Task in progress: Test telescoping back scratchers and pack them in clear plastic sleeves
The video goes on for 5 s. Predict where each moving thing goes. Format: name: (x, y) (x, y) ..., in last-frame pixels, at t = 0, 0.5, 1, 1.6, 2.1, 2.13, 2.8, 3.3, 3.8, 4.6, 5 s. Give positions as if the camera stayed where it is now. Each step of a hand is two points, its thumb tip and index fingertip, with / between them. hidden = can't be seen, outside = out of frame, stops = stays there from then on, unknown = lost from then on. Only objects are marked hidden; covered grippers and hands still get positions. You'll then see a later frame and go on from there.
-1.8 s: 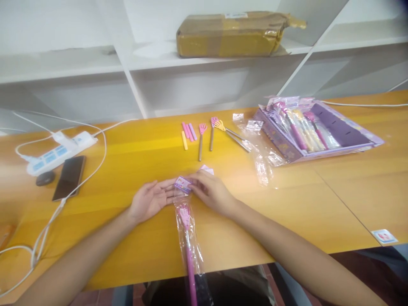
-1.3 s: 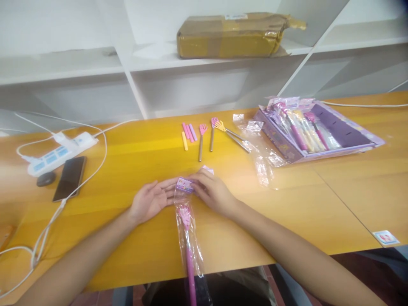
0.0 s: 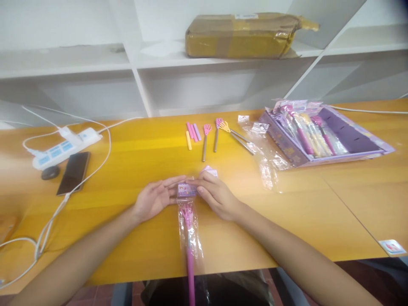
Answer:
pink back scratcher in clear plastic sleeve: (189, 249) (189, 249) (189, 249) (187, 253) (183, 252) (183, 252) (181, 254) (182, 256) (182, 251) stops
small purple label card: (186, 190) (186, 190) (187, 192) (186, 194) stops
left hand: (164, 179)/(186, 177) (164, 180)/(185, 175) (170, 185)/(187, 177) (185, 202)/(188, 190) (184, 199)/(187, 189) (184, 199)/(187, 190) (182, 196)/(186, 195) stops
right hand: (198, 189)/(185, 182) (198, 189)/(185, 186) (194, 187)/(191, 179) (196, 192)/(193, 193) (199, 196)/(194, 198) (199, 196)/(193, 198) (198, 198)/(191, 199) (198, 200)/(193, 200) (199, 198)/(193, 200) (201, 199)/(198, 201) (197, 202)/(186, 202)

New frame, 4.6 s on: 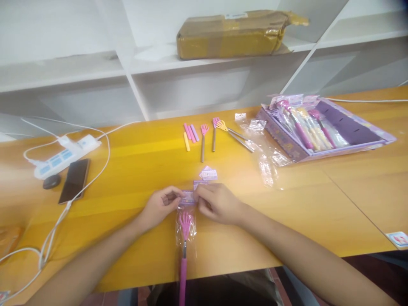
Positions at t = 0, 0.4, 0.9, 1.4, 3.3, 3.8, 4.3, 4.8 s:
pink back scratcher in clear plastic sleeve: (184, 255) (184, 255) (185, 257) (183, 255) (195, 182) (364, 70) (340, 97) (313, 126)
small purple label card: (187, 198) (186, 198) (187, 200) (188, 197) (193, 137) outside hidden hidden
left hand: (184, 199)/(184, 197) (183, 198)/(183, 197) (184, 199)/(185, 197) (184, 199)/(179, 198) (175, 209)/(185, 184) (182, 210)/(189, 190) (184, 213)/(193, 195) (183, 213)/(193, 197)
right hand: (202, 200)/(198, 203) (198, 204)/(187, 204) (198, 202)/(186, 202) (201, 196)/(202, 201) (197, 186)/(196, 188) (345, 75)/(336, 90) unknown

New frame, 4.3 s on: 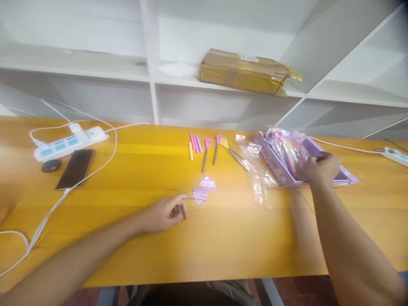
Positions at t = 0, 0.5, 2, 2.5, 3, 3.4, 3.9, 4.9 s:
pink back scratcher in clear plastic sleeve: (324, 142) (306, 160) stops
telescoping metal scratcher with pink claw: (206, 155) (206, 155) (194, 137) (201, 133) (176, 186) (218, 184) (216, 180) (216, 184)
pink handle grip: (193, 142) (193, 142) (194, 148) (193, 145) (166, 193) (180, 195) (179, 192) (172, 193)
pink handle grip: (196, 145) (196, 145) (198, 150) (212, 141) stops
left hand: (183, 217)/(193, 201) (181, 217)/(193, 203) (181, 219)/(192, 209) (179, 200)/(182, 193) (178, 195)/(174, 206) (181, 197)/(187, 198) (179, 193)/(185, 187) (177, 192)/(182, 189)

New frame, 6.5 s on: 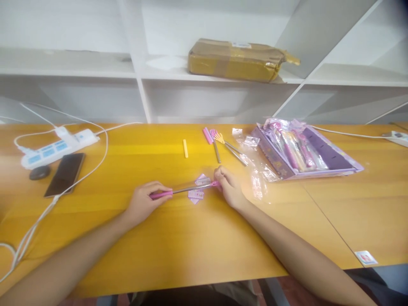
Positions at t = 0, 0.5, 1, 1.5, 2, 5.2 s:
telescoping metal scratcher with pink claw: (201, 186) (193, 195) (191, 202) (190, 196) (192, 193) hidden
pink handle grip: (161, 195) (163, 199) (165, 206) (167, 199) (166, 197) hidden
left hand: (171, 195)/(171, 192) (172, 201)/(173, 197) (176, 209)/(175, 206) (179, 202)/(175, 200) (175, 197)/(172, 198) unknown
right hand: (215, 171)/(218, 182) (206, 183)/(210, 193) (202, 189)/(205, 199) (203, 187)/(205, 195) (198, 197)/(194, 190) unknown

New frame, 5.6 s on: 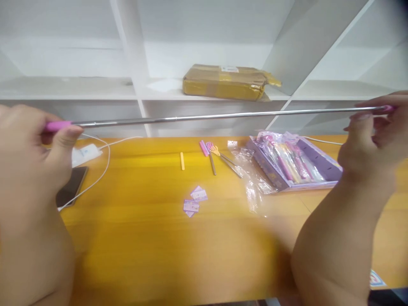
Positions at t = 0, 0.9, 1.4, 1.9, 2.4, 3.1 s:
telescoping metal scratcher with pink claw: hidden (223, 115) (212, 119) (203, 131) (192, 152) (193, 169)
pink handle grip: hidden hidden hidden (101, 141) (120, 161) (157, 168)

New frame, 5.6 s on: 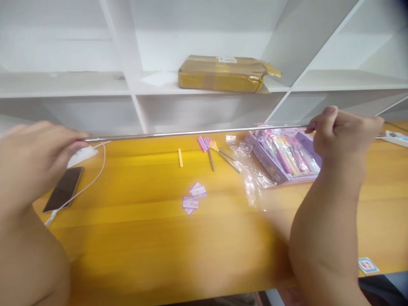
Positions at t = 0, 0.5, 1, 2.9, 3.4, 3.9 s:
telescoping metal scratcher with pink claw: (203, 133) (194, 126) (212, 128) (246, 134) (235, 137) (225, 139)
right hand: (330, 114)/(307, 130) (321, 119)/(317, 123) (334, 111)/(321, 116) (396, 112)/(406, 114) (403, 108)/outside (327, 113)/(337, 115)

